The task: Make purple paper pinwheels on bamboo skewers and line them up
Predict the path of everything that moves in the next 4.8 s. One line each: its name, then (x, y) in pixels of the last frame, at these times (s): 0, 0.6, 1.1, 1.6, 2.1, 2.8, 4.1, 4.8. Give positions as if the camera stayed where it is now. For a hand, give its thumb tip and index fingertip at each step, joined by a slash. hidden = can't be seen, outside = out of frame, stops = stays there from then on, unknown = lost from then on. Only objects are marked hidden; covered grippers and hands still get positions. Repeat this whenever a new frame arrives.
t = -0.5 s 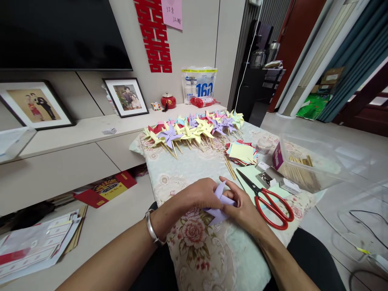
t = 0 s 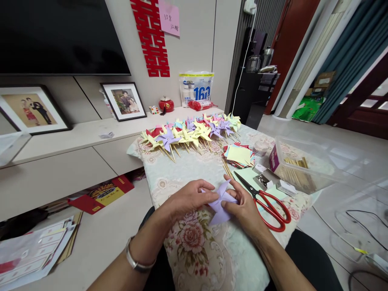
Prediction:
purple paper pinwheel: (221, 202) (217, 202) (207, 200) (203, 198) (208, 201) stops
left hand: (219, 196)/(216, 191) (224, 203)/(223, 197) (207, 198)/(209, 195) (205, 198)/(207, 194) (209, 202)/(211, 199) (211, 205)/(212, 202) (212, 206)/(212, 204) (210, 207)/(210, 206)
right hand: (221, 203)/(224, 177) (220, 201)/(221, 178) (224, 199)/(222, 190) (217, 208)/(211, 209) (217, 205)/(217, 208) stops

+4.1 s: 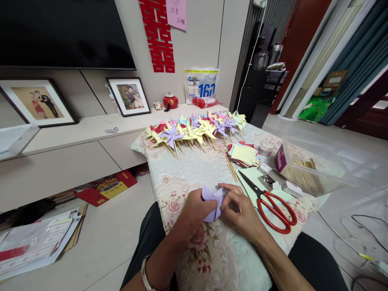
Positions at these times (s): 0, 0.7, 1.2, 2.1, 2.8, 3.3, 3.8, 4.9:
purple paper pinwheel: (214, 202) (214, 201) (222, 193) (213, 167) (210, 166) (210, 168) (210, 169) (198, 159)
left hand: (216, 204)/(216, 202) (214, 205)/(214, 204) (225, 193)/(224, 190) (216, 166)/(214, 166) (212, 165)/(211, 165) (211, 167)/(210, 167) (212, 167)/(211, 167) (200, 160)/(199, 159)
right hand: (225, 208)/(224, 211) (223, 206)/(223, 208) (227, 192)/(232, 171) (276, 171)/(275, 181) (278, 183)/(272, 186) (275, 183)/(271, 187) (277, 184)/(270, 185) (217, 171)/(218, 171)

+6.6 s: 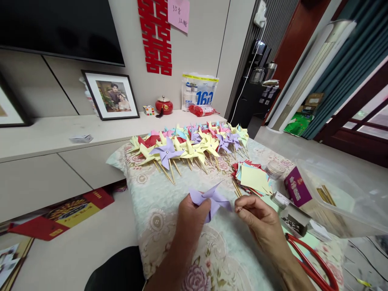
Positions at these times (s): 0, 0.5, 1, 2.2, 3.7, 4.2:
purple paper pinwheel: (210, 200) (218, 206) (219, 206) (222, 207) (224, 210) (224, 209)
silver thumbtack: (238, 209) (225, 212) stops
left hand: (212, 200)/(211, 197) (221, 209)/(219, 209) (224, 210)/(221, 211) (223, 213)/(222, 216) (222, 214)/(222, 214) (224, 215)/(223, 214)
right hand: (236, 210)/(236, 205) (227, 211)/(227, 216) (226, 209)/(227, 213) (228, 210)/(228, 214) (225, 209)/(230, 190) (226, 209)/(228, 193)

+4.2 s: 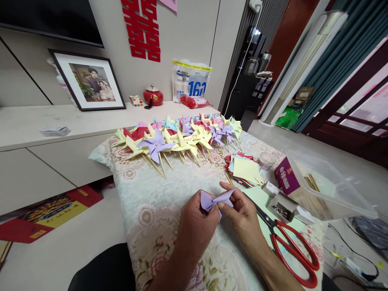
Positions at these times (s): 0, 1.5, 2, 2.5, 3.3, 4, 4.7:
purple paper pinwheel: (216, 201) (208, 200) (208, 200) (207, 199) (207, 194) (227, 210) (208, 250)
bamboo skewer: hidden hidden hidden (315, 164) (200, 220) (200, 220) (204, 206)
silver thumbtack: (217, 205) (209, 199) (209, 199) (208, 198) (207, 193) (231, 206) (212, 246)
left hand: (216, 207)/(215, 206) (211, 200)/(207, 197) (210, 201)/(207, 197) (210, 199)/(207, 195) (209, 196)/(204, 191) (203, 193)/(212, 198) (194, 182)/(197, 181)

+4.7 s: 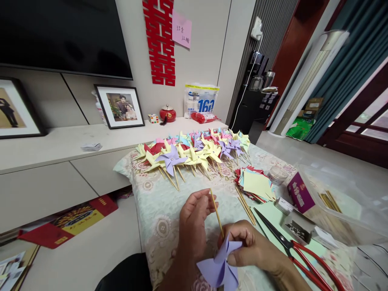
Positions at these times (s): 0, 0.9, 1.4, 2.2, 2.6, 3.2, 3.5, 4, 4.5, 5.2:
purple paper pinwheel: (222, 264) (252, 241) (260, 250) (263, 252) (266, 252) (276, 257) (277, 260) (260, 236) (249, 222) (238, 213)
bamboo skewer: (218, 218) (235, 213) (249, 222) (249, 224) (252, 226) (233, 228) (235, 229) (214, 231) (222, 238) (233, 246)
silver thumbtack: (226, 260) hidden hidden hidden hidden hidden hidden hidden (252, 228) (240, 211)
left hand: (207, 195)/(210, 194) (236, 214)/(234, 217) (246, 225)/(250, 229) (245, 226)/(252, 231) (245, 229)/(255, 233) (244, 233)/(257, 238) (246, 236)/(260, 242) (254, 255)/(263, 235) (255, 237)/(253, 234) (241, 232)/(238, 232)
right hand: (229, 266)/(221, 257) (250, 233)/(247, 237) (257, 235)/(253, 237) (256, 235)/(252, 237) (257, 234)/(253, 237) (275, 243)/(255, 240) (268, 242)/(258, 240) (265, 232)/(258, 231) (255, 223)/(253, 227) (256, 211)/(245, 202)

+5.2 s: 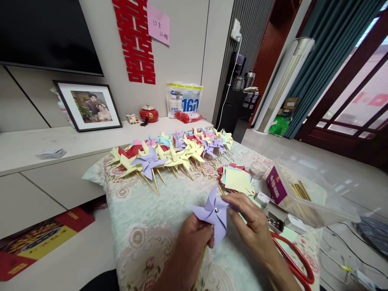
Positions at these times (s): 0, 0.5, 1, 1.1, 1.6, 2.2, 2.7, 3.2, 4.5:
purple paper pinwheel: (215, 213) (215, 212) (205, 204) (206, 205) (207, 204) (212, 208) (219, 211) (231, 209) (235, 229)
bamboo skewer: (204, 249) (205, 252) (201, 247) (202, 247) (202, 247) hidden hidden (213, 219) (225, 219)
silver thumbtack: (216, 210) (216, 210) (207, 202) (207, 202) (208, 201) (214, 207) (221, 214) hidden hidden
left hand: (218, 231)/(214, 232) (217, 231)/(214, 228) (214, 218)/(210, 215) (214, 218)/(211, 213) (215, 217)/(212, 211) (218, 218)/(215, 213) (220, 218)/(218, 209) (210, 222)/(221, 211) (208, 235)/(229, 221)
right hand: (232, 208)/(221, 200) (231, 208)/(224, 199) (222, 211)/(216, 208) (221, 212)/(215, 209) (220, 214)/(215, 211) (225, 220)/(218, 211) (229, 226)/(223, 218) (230, 220)/(231, 216) (236, 220)/(236, 211)

